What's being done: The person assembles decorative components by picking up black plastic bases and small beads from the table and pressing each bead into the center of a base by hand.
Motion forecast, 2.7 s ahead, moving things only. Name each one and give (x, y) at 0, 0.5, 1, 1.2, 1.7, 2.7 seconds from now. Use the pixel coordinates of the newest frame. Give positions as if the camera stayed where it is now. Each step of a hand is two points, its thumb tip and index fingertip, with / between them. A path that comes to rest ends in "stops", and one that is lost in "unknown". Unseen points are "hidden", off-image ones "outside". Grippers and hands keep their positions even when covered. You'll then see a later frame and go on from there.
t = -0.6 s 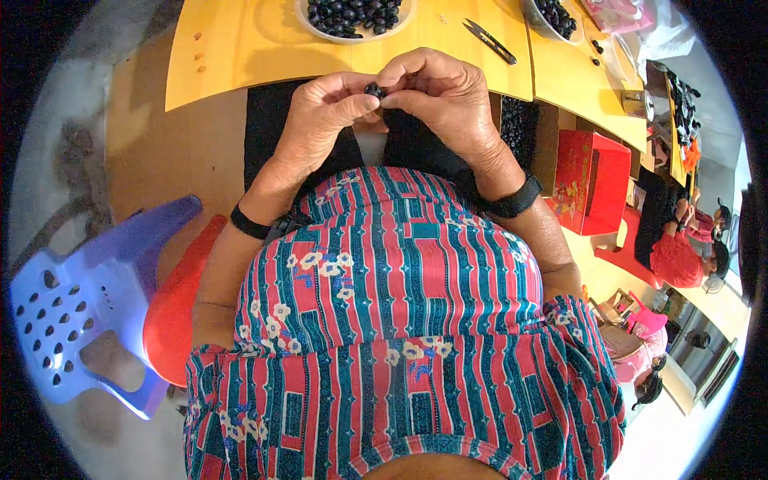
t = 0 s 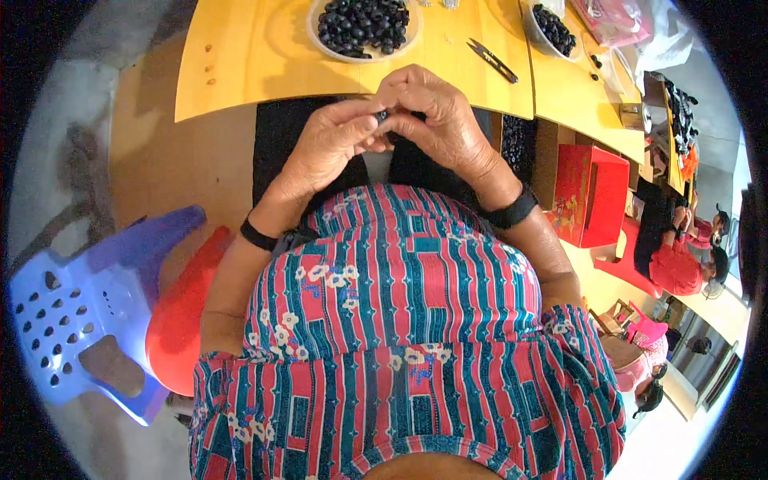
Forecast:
black plastic base: (380, 116) (368, 131) (381, 143) (383, 142) (380, 135) (377, 125)
left hand: (367, 121)/(386, 110) (364, 135)/(374, 125) (377, 149)/(385, 139) (379, 149)/(386, 139) (375, 143)/(383, 132) (369, 130)/(379, 122)
right hand: (385, 128)/(380, 107) (398, 102)/(386, 86) (388, 62)/(382, 64) (386, 61)/(382, 62) (385, 52)/(387, 54) (378, 52)/(383, 46)

